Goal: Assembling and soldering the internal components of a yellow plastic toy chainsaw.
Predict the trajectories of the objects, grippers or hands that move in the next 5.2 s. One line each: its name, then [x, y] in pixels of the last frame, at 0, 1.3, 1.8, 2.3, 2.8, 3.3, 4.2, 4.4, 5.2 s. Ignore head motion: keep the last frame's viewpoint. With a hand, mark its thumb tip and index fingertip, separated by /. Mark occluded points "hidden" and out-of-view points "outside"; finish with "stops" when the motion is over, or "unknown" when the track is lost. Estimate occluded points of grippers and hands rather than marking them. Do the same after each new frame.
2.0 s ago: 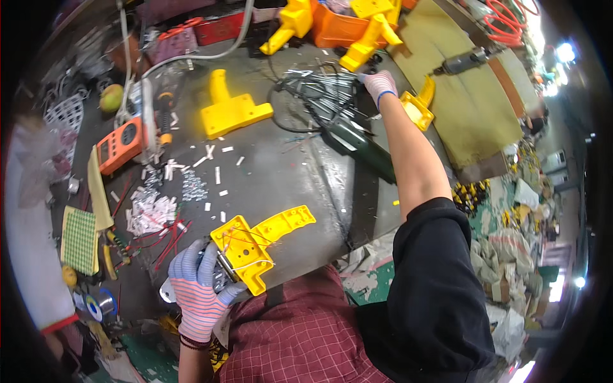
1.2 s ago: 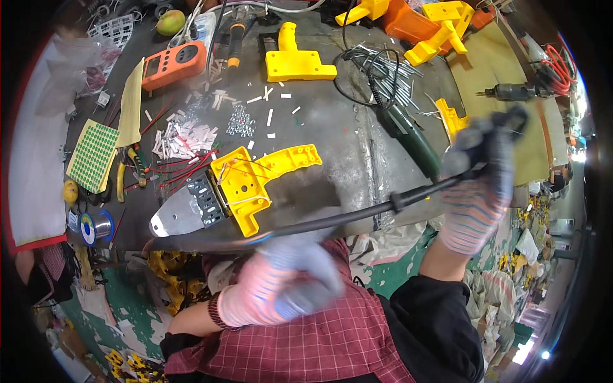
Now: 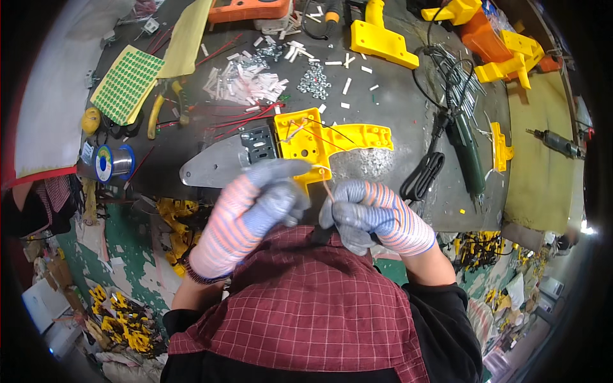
black bundled power cord: [420, 180] [436, 175] [428, 175] [428, 174] [427, 172] [421, 173] [419, 176] [431, 175] [429, 169]
small white insulating sleeve: hidden [308, 98] [309, 185] [306, 180] [308, 184] [317, 186] hidden hidden hidden
left hand: [298, 198]/[307, 183] [304, 111]/[297, 105] [301, 197]/[288, 189] [300, 193]/[295, 179] [302, 197]/[301, 189] [306, 197]/[308, 191] [328, 203]/[321, 197] [242, 208]/[235, 197] [296, 164]/[303, 150]
right hand: [335, 207]/[325, 220] [363, 186]/[365, 177] [353, 195]/[351, 187] [351, 192]/[349, 188] [349, 192]/[349, 182] [335, 194]/[327, 184] [336, 211]/[335, 201] [343, 189]/[348, 171] [345, 171]/[347, 147]

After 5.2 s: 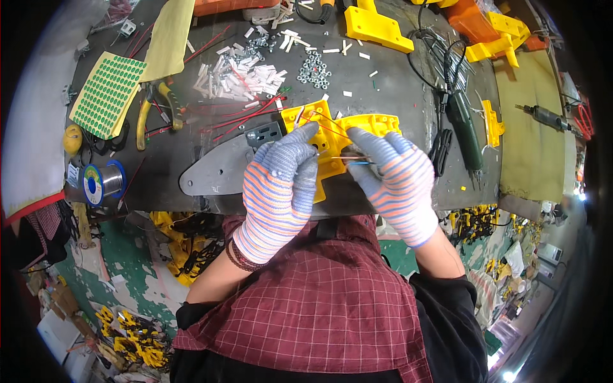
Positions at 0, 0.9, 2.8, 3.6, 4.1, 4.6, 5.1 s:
black bundled power cord: [440, 153] [434, 151] [426, 149] [433, 152] stops
left hand: [307, 160]/[314, 144] [320, 159]/[323, 142] [320, 154]/[319, 139] [319, 152]/[320, 143] [328, 155]/[325, 142] [322, 156]/[325, 145] [321, 155]/[325, 145]
right hand: [355, 161]/[357, 137] [344, 161]/[345, 153] [339, 152]/[337, 147] [344, 157]/[338, 133] [355, 159]/[345, 140] [349, 153]/[344, 138] [351, 153]/[349, 139]

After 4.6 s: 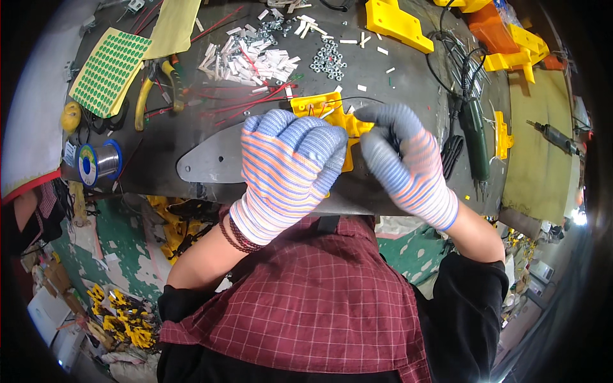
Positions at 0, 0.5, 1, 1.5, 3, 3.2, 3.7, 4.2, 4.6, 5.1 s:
black bundled power cord: [450, 155] [451, 160] [455, 150] [462, 155] [465, 137] [467, 134] [464, 137] [465, 137] [407, 168] [408, 166]
small white insulating sleeve: hidden hidden [397, 158] [380, 171] hidden hidden hidden hidden hidden hidden
left hand: [331, 151]/[335, 140] [330, 151]/[335, 140] [323, 157]/[328, 145] [356, 115]/[358, 97] [357, 108]/[357, 92] [366, 111]/[365, 99] [360, 111]/[363, 98] [362, 109]/[357, 97] [356, 105]/[355, 94] [360, 122]/[363, 110]
right hand: [360, 152]/[356, 135] [362, 152]/[362, 136] [408, 156]/[395, 147] [402, 162]/[402, 154] [387, 112]/[387, 85] [380, 124]/[387, 114] [377, 118]/[386, 107] [383, 118]/[384, 92] [391, 103]/[390, 98] [381, 111]/[378, 97]

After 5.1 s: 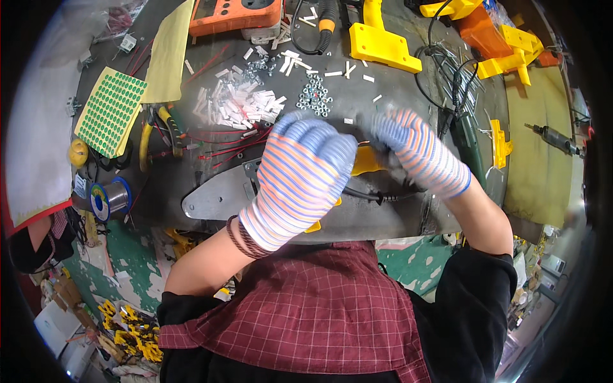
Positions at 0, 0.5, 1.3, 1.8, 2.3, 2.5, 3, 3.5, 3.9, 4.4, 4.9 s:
yellow toy chainsaw body with grey blade: [254, 177] [254, 177] [254, 177] [254, 177] [254, 177] [254, 177] [254, 177] [254, 177] [254, 177] [287, 205] [283, 201]
black bundled power cord: [393, 197] [401, 198] [400, 201] [402, 200] [401, 200] [399, 199] [400, 201] [395, 201] [448, 171] stops
small white insulating sleeve: hidden hidden hidden [369, 136] [366, 137] [363, 138] [350, 146] [345, 147] [345, 146] [322, 157] [324, 160]
left hand: [345, 159]/[346, 149] [343, 149]/[340, 138] [345, 154]/[342, 142] [344, 150]/[341, 141] [340, 152]/[341, 142] [344, 151]/[342, 137] [346, 161]/[331, 132] [338, 156]/[334, 146] [334, 153]/[332, 143] [313, 165]/[310, 154] [304, 154]/[303, 137]
right hand: [367, 144]/[363, 132] [341, 75]/[344, 65] [307, 55]/[320, 46] [378, 143]/[378, 131] [371, 143]/[372, 132] [368, 141]/[369, 131] [367, 151]/[359, 138] [390, 160]/[392, 153] [383, 201]/[389, 189] [382, 196]/[385, 183] [378, 194]/[382, 175]

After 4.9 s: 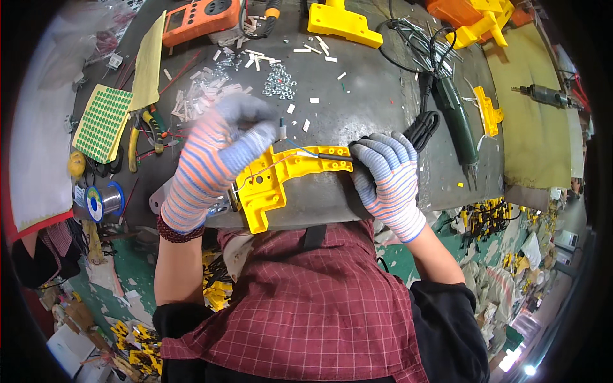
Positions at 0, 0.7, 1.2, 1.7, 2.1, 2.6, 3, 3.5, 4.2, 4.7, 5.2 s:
yellow toy chainsaw body with grey blade: [257, 184] [249, 188] [257, 173] stops
black bundled power cord: [420, 132] [405, 141] stops
black and orange soldering iron: [273, 12] [273, 12] [273, 12] [273, 12] [273, 12] [273, 12] [273, 12] [273, 12] [370, 80] [317, 196] [310, 198]
thin silver solder wire: hidden hidden [170, 241] [185, 236] [161, 275] [169, 267] [158, 277] [133, 261] [139, 250] stops
left hand: [266, 131]/[266, 118] [249, 177]/[238, 158] [256, 173]/[238, 159] [245, 227]/[238, 214] [240, 253]/[225, 249] [260, 245]/[246, 227] [268, 255]/[261, 238] [209, 251]/[201, 248] [211, 220]/[195, 222] [243, 212]/[223, 216] [249, 213]/[230, 213]
right hand: [358, 170]/[357, 148] [265, 158]/[243, 150] [261, 157]/[266, 135] [252, 259]/[233, 244] [238, 274]/[227, 258] [285, 259]/[279, 255] [291, 255]/[289, 249] [372, 104]/[375, 92] [455, 75]/[445, 35] [438, 220]/[485, 126] [403, 215]/[489, 121]

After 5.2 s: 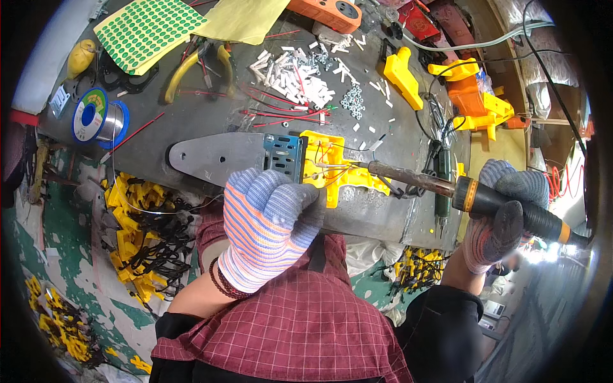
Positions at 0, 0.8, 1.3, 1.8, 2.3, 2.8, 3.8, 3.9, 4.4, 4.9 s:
black and orange soldering iron: [466, 194] [466, 205] [462, 205] [499, 185] [482, 169] [478, 163] [476, 160] [481, 162] [453, 197] [445, 200]
thin silver solder wire: [158, 214] [163, 211] [166, 212] [160, 205] [191, 194] [192, 192] [198, 188] [205, 189] [187, 215] [185, 217]
left hand: [314, 204]/[308, 198] [315, 212]/[315, 201] [315, 212]/[315, 202] [318, 193]/[310, 186] [354, 143]/[356, 137] [355, 141]/[357, 131] [363, 136]/[361, 127] [357, 139]/[353, 131] [316, 212]/[319, 204] [319, 203]/[323, 195]
right hand: [500, 206]/[513, 184] [507, 218]/[504, 192] [490, 208]/[497, 190] [529, 220]/[526, 185] [512, 184]/[512, 171] [507, 177]/[509, 166] [503, 171]/[507, 160] [509, 175]/[508, 163] [483, 218]/[486, 189] [474, 220]/[483, 190]

